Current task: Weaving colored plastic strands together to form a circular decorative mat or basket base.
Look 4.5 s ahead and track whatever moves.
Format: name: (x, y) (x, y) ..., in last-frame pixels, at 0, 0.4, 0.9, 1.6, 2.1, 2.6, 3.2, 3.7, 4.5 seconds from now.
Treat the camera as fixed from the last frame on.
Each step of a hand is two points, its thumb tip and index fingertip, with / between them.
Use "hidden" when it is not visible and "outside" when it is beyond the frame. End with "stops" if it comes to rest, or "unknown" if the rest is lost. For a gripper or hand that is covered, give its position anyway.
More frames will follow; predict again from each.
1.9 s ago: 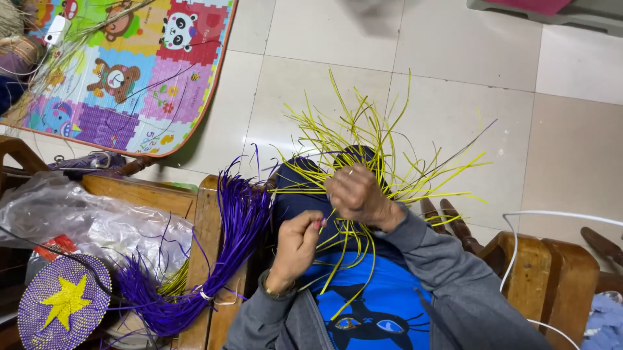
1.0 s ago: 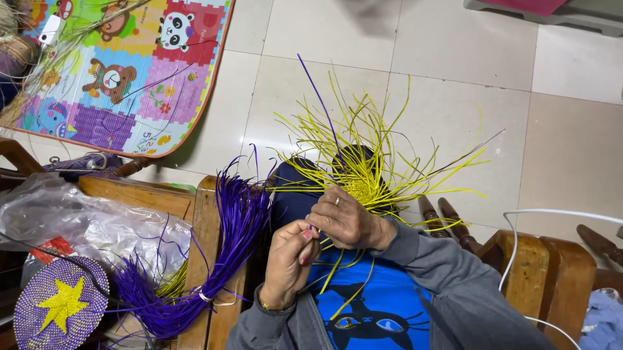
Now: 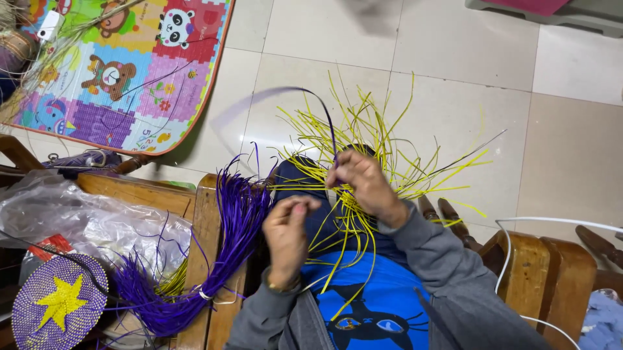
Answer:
purple plastic strand: (311, 94) (331, 76) (378, 168) (359, 189) (347, 179) (350, 199) (321, 208) (186, 294) (319, 236)
left hand: (304, 203)/(308, 202) (322, 190)/(328, 187) (338, 234)/(344, 230) (338, 197)/(340, 202) (310, 198)/(311, 203) (342, 200)/(340, 200) (302, 220)/(307, 221) (172, 295)/(176, 265) (312, 248)/(317, 252)
right hand: (336, 169)/(331, 164) (327, 185)/(325, 187) (404, 123)/(397, 124) (340, 189)/(339, 191) (469, 114)/(468, 114) (358, 196)/(357, 189) (364, 177)/(360, 186) (342, 199)/(345, 187) (330, 212)/(324, 210)

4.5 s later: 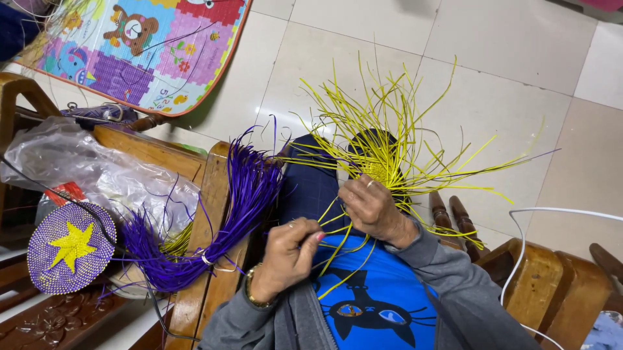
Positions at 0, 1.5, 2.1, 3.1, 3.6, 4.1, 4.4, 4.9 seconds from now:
purple plastic strand: (329, 220) (3, 231) hidden hidden hidden hidden hidden hidden
purple plastic strand: hidden hidden hidden (283, 191) (467, 133) (356, 180) (347, 166) (325, 207)
left hand: (321, 232)/(325, 235) outside (242, 203)/(236, 197) (271, 209)/(267, 205) (284, 204)/(275, 195) (332, 204)/(343, 209) (304, 216)/(311, 221) (314, 223)/(322, 228)
right hand: (343, 196)/(338, 193) (362, 179)/(361, 177) (306, 192)/(303, 185) (299, 170)/(293, 174) (483, 123)/(467, 123) (397, 137)/(391, 142) (427, 123)/(423, 136) (338, 194)/(328, 190)

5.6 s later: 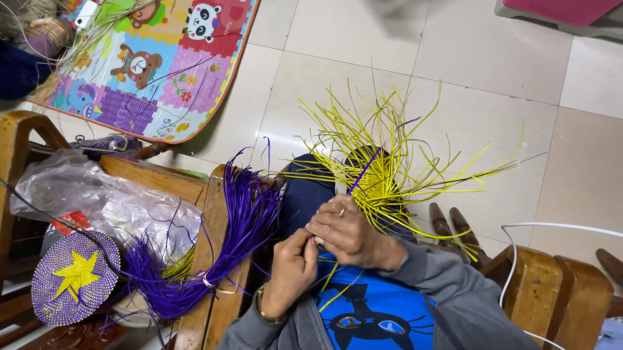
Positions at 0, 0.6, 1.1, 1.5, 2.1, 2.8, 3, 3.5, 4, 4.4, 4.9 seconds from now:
purple plastic strand: (356, 181) (361, 197) (320, 167) (301, 69) (302, 90) (481, 176) (410, 185) (416, 179) (417, 166) (422, 166) (412, 202)
left hand: (309, 239)/(318, 238) (304, 241)/(313, 241) (188, 261)/(196, 264) (269, 166)/(273, 166) (262, 156)/(272, 158) (322, 164)/(326, 166) (345, 189)/(346, 187) (356, 190)/(357, 192) stops
right hand: (320, 234)/(311, 224) (315, 234)/(317, 234) (393, 132)/(389, 130) (348, 172)/(347, 177) (339, 195)/(337, 197) (397, 164)/(395, 157) (356, 194)/(352, 194) (365, 200)/(364, 202) (358, 189)/(352, 192) (369, 185)/(367, 178) (364, 210)/(362, 212)

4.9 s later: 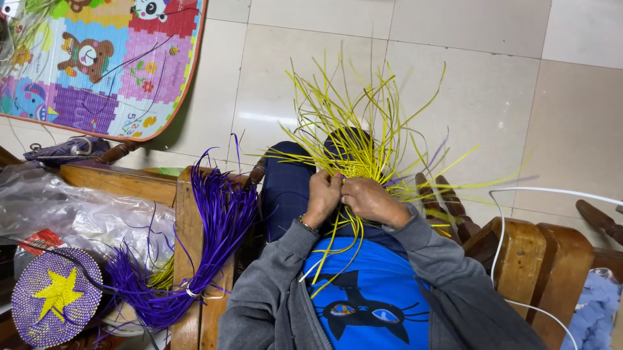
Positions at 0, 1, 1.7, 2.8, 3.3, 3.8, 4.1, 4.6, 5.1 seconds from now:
yellow woven base with loose strands: (352, 172) (350, 173) (356, 167) (376, 159) (381, 159) (384, 159) (383, 160) (373, 161) (375, 161)
purple plastic strand: (393, 181) (345, 177) (353, 172) (409, 179) (412, 179) (412, 178) (411, 177) (359, 169) (360, 168)
right hand: (344, 196)/(343, 197) (342, 191)/(348, 188) (355, 174)/(349, 166) (360, 164)/(357, 164) stops

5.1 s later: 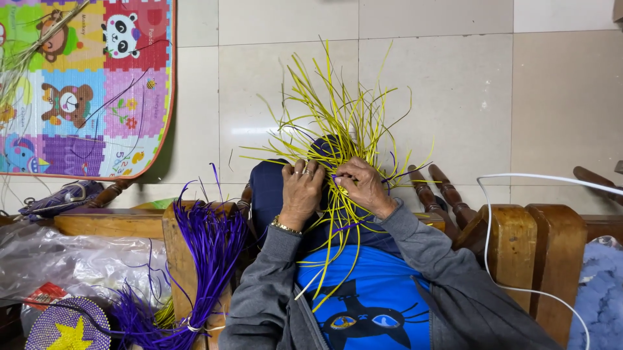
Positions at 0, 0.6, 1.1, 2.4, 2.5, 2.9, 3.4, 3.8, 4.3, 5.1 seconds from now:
purple plastic strand: (336, 177) (332, 178) (334, 178) (332, 178) (330, 178) (326, 179) (326, 179) (325, 181) (377, 178) (330, 184)
left hand: (318, 171)/(323, 170) (321, 182)/(320, 187) (325, 179)/(328, 184) (325, 181)/(326, 184) (324, 181)/(324, 183) (322, 179)/(319, 180) (323, 182)/(321, 180) (326, 184)/(318, 181) (321, 187)/(323, 182) (324, 184)/(326, 189)
right hand: (337, 177)/(333, 172) (335, 177)/(335, 173) (335, 182)/(338, 175) (334, 184)/(335, 178) (332, 181)/(333, 180) (328, 181)/(331, 183) (328, 182)/(331, 184) (329, 181)/(330, 183) (325, 184)/(312, 173) (336, 188)/(336, 190)

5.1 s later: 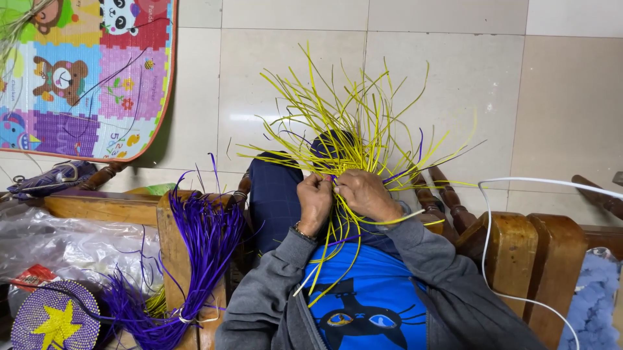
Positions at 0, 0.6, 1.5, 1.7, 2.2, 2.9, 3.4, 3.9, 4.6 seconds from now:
purple plastic strand: (334, 179) (333, 178) (332, 177) (335, 178) (336, 180) (331, 180) (387, 174) (389, 179) (328, 179)
left hand: (327, 179)/(329, 184) (330, 181)/(332, 185) (320, 167)/(321, 163) (303, 154)/(304, 149) (329, 181)/(334, 181) (328, 183)/(331, 194) (327, 187)/(333, 185) stops
right hand: (340, 184)/(340, 185) (352, 176)/(339, 171) (340, 186)/(339, 180) (338, 187)/(337, 179) (341, 187)/(336, 176) (342, 181)/(335, 180) (330, 182)/(320, 183) (329, 184)/(323, 178) (333, 188)/(328, 189)

